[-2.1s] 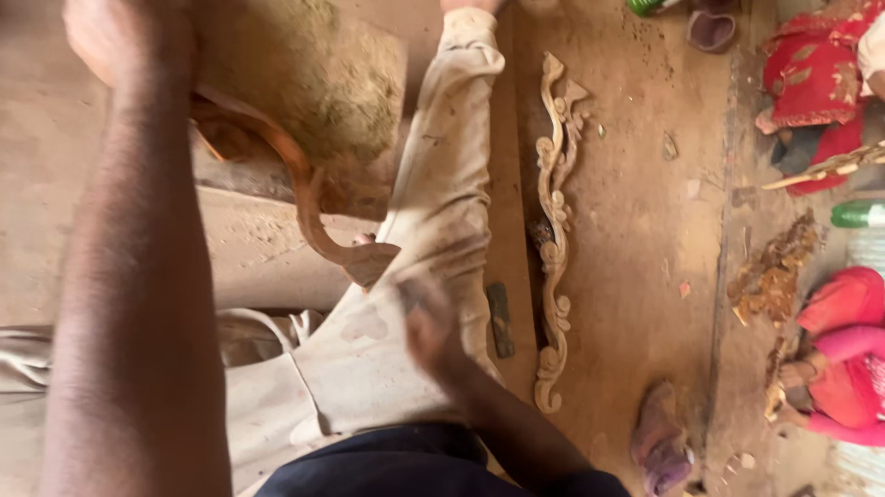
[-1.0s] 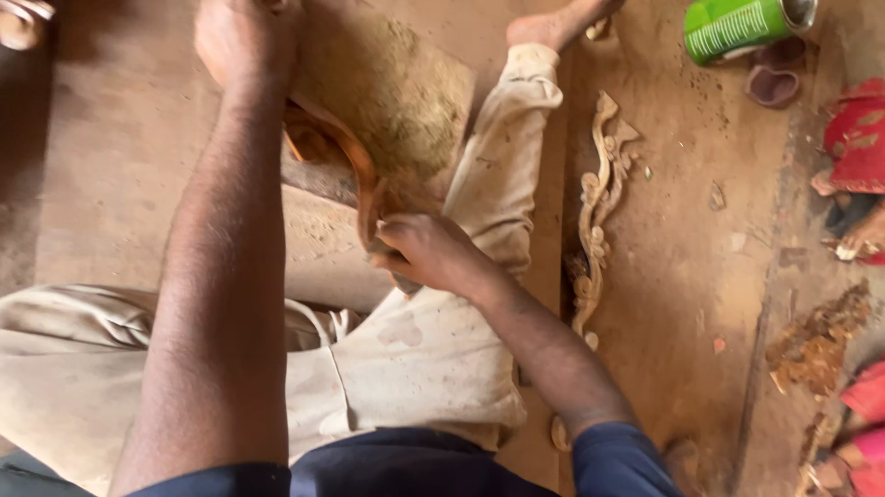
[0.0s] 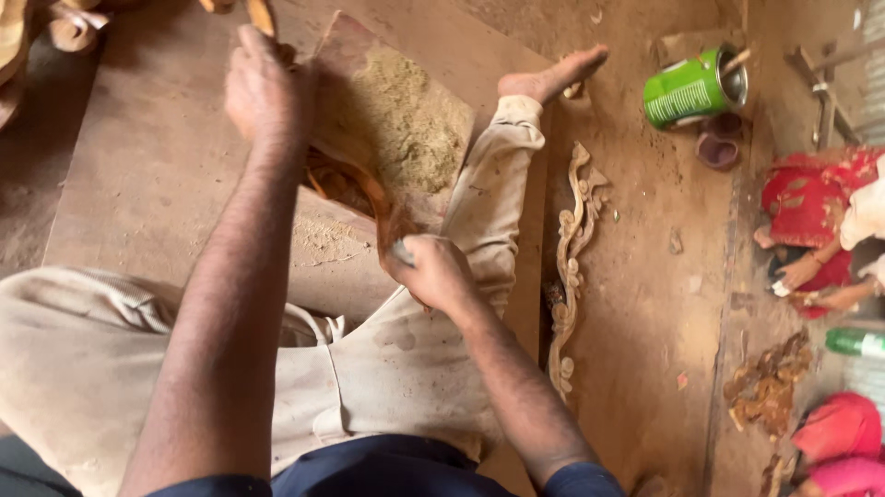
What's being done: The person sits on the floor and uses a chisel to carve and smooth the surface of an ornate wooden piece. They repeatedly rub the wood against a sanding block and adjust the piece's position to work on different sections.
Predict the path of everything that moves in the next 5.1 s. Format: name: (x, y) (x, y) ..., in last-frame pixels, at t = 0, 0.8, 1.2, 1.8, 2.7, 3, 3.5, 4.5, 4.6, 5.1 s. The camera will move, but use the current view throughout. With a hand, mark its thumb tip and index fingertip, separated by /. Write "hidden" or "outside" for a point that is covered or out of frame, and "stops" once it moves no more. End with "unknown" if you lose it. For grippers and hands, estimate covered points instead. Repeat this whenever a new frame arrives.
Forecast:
long curved carved wooden scroll piece: (312, 152) (311, 146) (306, 152) (306, 149) (311, 142) (307, 138) (309, 143) outside outside outside
dark folded sandpaper: (402, 254) (383, 167) (370, 164) (387, 194) (404, 227) (399, 219) (395, 225) (430, 258) (437, 231) (376, 218)
left hand: (297, 58)/(255, 35) (300, 64)/(259, 41) (311, 60)/(274, 46) (294, 50)/(270, 43) (303, 44)/(274, 38) (300, 44)/(273, 36) (296, 45)/(264, 36) (421, 230)/(408, 214) (449, 247)/(429, 207) (396, 179)/(378, 184)
right hand: (393, 247)/(408, 253) (374, 196)/(390, 201) (365, 187)/(384, 189) (365, 189)/(384, 194) (367, 189)/(385, 195) (369, 192)/(383, 196) (362, 209)/(380, 208) (425, 237)/(425, 220) (430, 244)/(433, 216) (435, 242)/(460, 231)

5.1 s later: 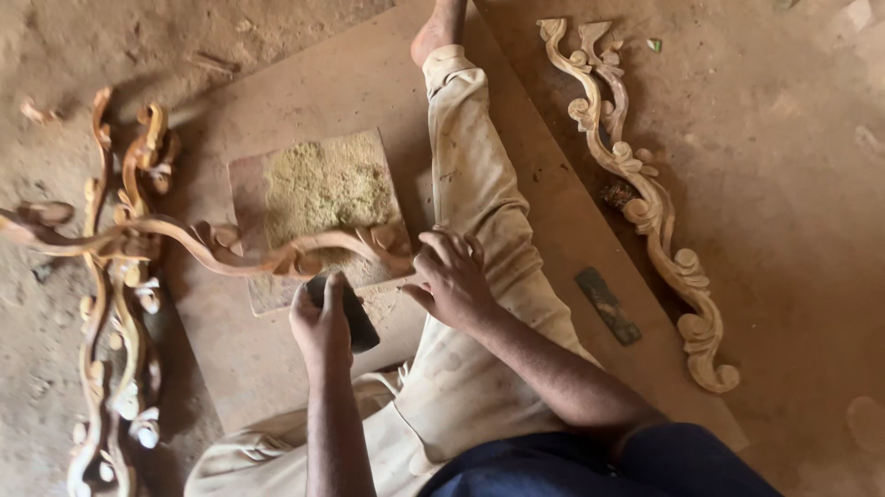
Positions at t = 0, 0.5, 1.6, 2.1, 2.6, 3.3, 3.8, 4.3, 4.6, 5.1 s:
long curved carved wooden scroll piece: (152, 225) (184, 177) (195, 172) (212, 160) (224, 157) (224, 152) (219, 144) (223, 149) (227, 147) (232, 145)
dark folded sandpaper: (346, 309) (343, 290) (348, 301) (343, 290) (347, 293) (343, 305) (338, 277) (362, 292) (361, 283) (352, 281)
left hand: (333, 275)/(335, 282) (359, 240)/(341, 263) (356, 259)/(341, 282) (355, 258)/(332, 282) (359, 269)/(341, 288) (362, 268)/(340, 274) (348, 243)/(332, 259) (383, 255)/(355, 247) (377, 250)/(360, 262) (373, 251)/(347, 258)
right hand: (406, 289)/(417, 266) (392, 295)/(404, 283) (390, 306)/(401, 286) (394, 308)/(405, 288) (397, 307)/(408, 288) (398, 309)/(409, 289) (402, 308)/(411, 292) (400, 306)/(411, 290) (401, 306)/(412, 290) (406, 310)/(417, 292)

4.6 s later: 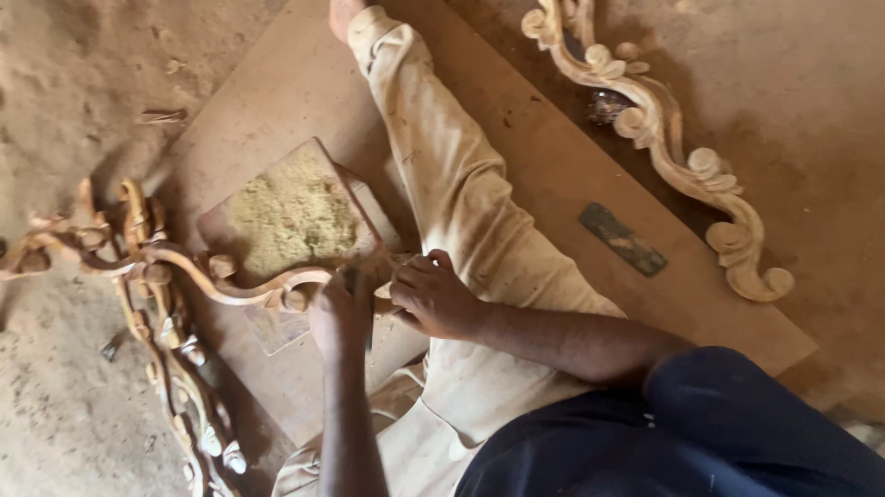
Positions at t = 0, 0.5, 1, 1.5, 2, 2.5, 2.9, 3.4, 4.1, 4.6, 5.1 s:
long curved carved wooden scroll piece: (163, 253) (164, 250) (161, 253) (172, 258) (178, 253) (193, 248) (184, 280) (266, 238) (287, 237) (272, 212) (269, 227)
dark folded sandpaper: (359, 301) (352, 301) (377, 303) (348, 293) (336, 281) (353, 306) (399, 310) (416, 323) (372, 333) (406, 302) (359, 324)
left hand: (361, 265)/(354, 279) (358, 267)/(342, 279) (388, 287)/(376, 301) (347, 255)/(326, 279) (331, 253)/(330, 281) (322, 306)/(337, 297) (379, 300)/(362, 282) (270, 227)/(246, 232) (270, 212)/(252, 214) (270, 216)/(252, 203) (257, 229)/(243, 210)
right hand: (400, 316)/(401, 300) (404, 319)/(405, 301) (404, 315)/(411, 297) (418, 310)/(419, 298) (422, 304)/(423, 291) (476, 325)/(472, 290) (411, 319)/(374, 288) (428, 329)/(411, 322) (382, 333)/(353, 327) (426, 325)/(396, 303) (354, 325)/(335, 300)

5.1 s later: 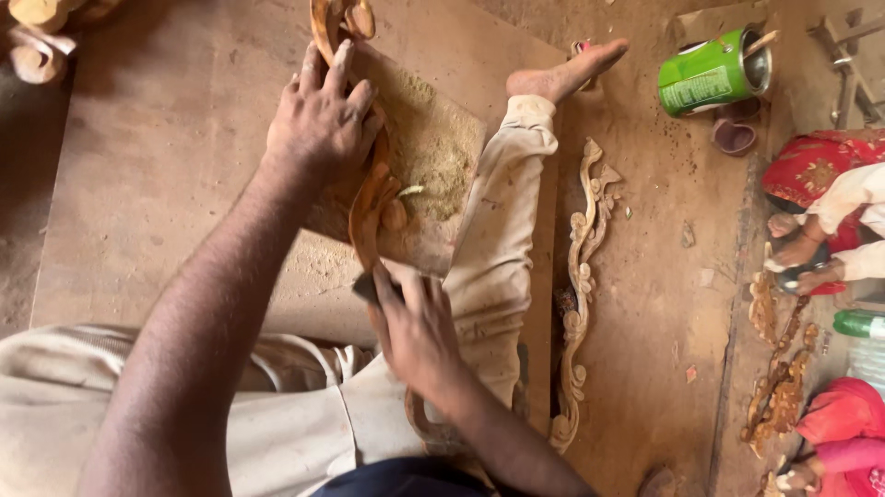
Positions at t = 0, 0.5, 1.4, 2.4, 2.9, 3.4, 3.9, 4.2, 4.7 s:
long curved carved wooden scroll piece: (371, 117) (372, 115) (381, 124) (377, 131) stops
dark folded sandpaper: (371, 289) (360, 230) (387, 263) (367, 275) (412, 288) (419, 293) (405, 300) (380, 289) (388, 308)
left hand: (374, 110)/(368, 75) (366, 145)/(364, 114) (389, 118)/(376, 92) (388, 125)/(383, 82) (379, 133)/(385, 89) (375, 129)/(385, 81) (382, 133)/(383, 83) (387, 125)/(381, 87) (370, 116)/(381, 76)
right hand: (363, 284)/(370, 246) (367, 265)/(373, 220) (370, 271)/(384, 253) (372, 297)/(390, 281) (374, 293)/(383, 279) (398, 307)/(409, 293) (396, 306)/(409, 295) (364, 290)/(377, 276) (367, 303)/(377, 291)

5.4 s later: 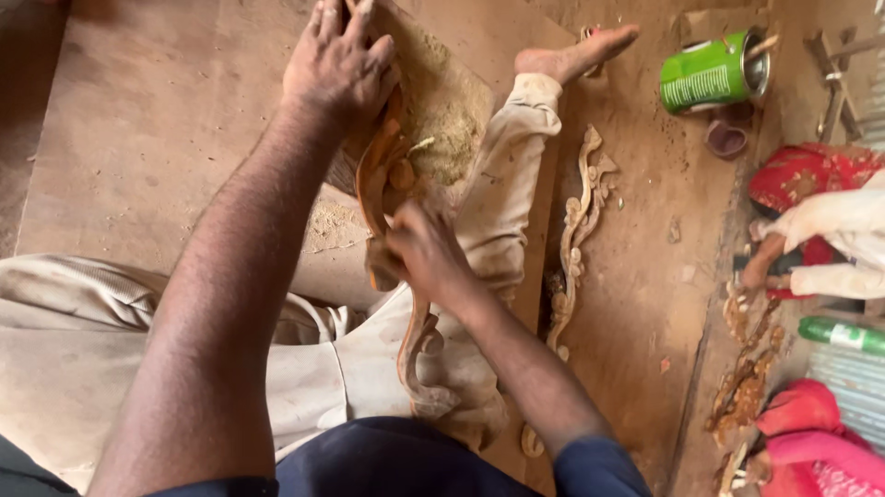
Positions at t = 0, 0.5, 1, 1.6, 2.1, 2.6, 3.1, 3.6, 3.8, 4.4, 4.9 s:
long curved carved wooden scroll piece: (390, 86) (392, 91) (388, 85) (392, 85) (398, 82) (404, 118) (391, 97) (410, 104) (415, 106) (416, 99) (403, 99)
dark folded sandpaper: (394, 248) (422, 262) (439, 279) (379, 258) (437, 250) (422, 210) (389, 160) (393, 193) (387, 243) (408, 174) (399, 180)
left hand: (388, 90)/(393, 37) (385, 71)/(389, 33) (397, 65)/(383, 34) (393, 69)/(389, 34) (402, 71)/(397, 26) (349, 127)/(328, 73) (404, 278)/(399, 256) (406, 281)/(411, 259) (406, 283)/(400, 244) (404, 284)/(408, 269) (401, 283)/(405, 264)
right hand: (377, 276)/(393, 256) (399, 272)/(416, 257) (422, 281)/(434, 273) (381, 264)/(388, 256) (427, 251)/(434, 248) (414, 224)/(424, 186) (406, 207)/(376, 191) (405, 214)/(375, 205) (400, 238)/(369, 238) (433, 202)/(404, 201) (424, 185)/(419, 176)

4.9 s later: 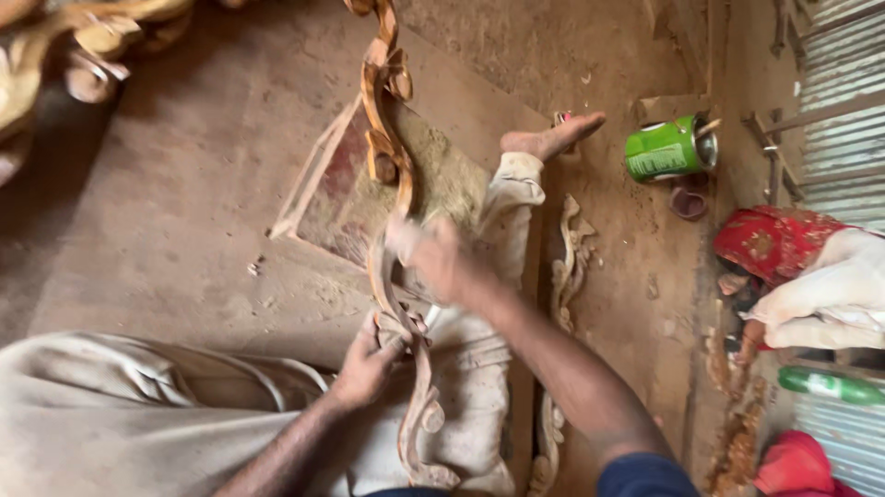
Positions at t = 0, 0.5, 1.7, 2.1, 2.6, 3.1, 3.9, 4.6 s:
long curved carved wooden scroll piece: (404, 173) (401, 172) (382, 176) (380, 176) (384, 227) (363, 291) (363, 299) (362, 301)
dark folded sandpaper: (402, 237) (410, 234) (406, 192) (460, 259) (424, 232) (371, 282) (371, 271) (379, 274)
left hand: (405, 332)/(406, 314) (403, 329)/(402, 312) (402, 328)/(400, 322) (394, 331)/(398, 312) (348, 290)/(321, 215) (356, 324)/(316, 283) stops
right hand: (424, 242)/(419, 234) (416, 236)/(414, 239) (418, 199)/(411, 177) (462, 272)/(462, 243) (427, 247)/(429, 220) (401, 277)/(375, 256) (404, 269)/(385, 253) (393, 258)/(384, 244)

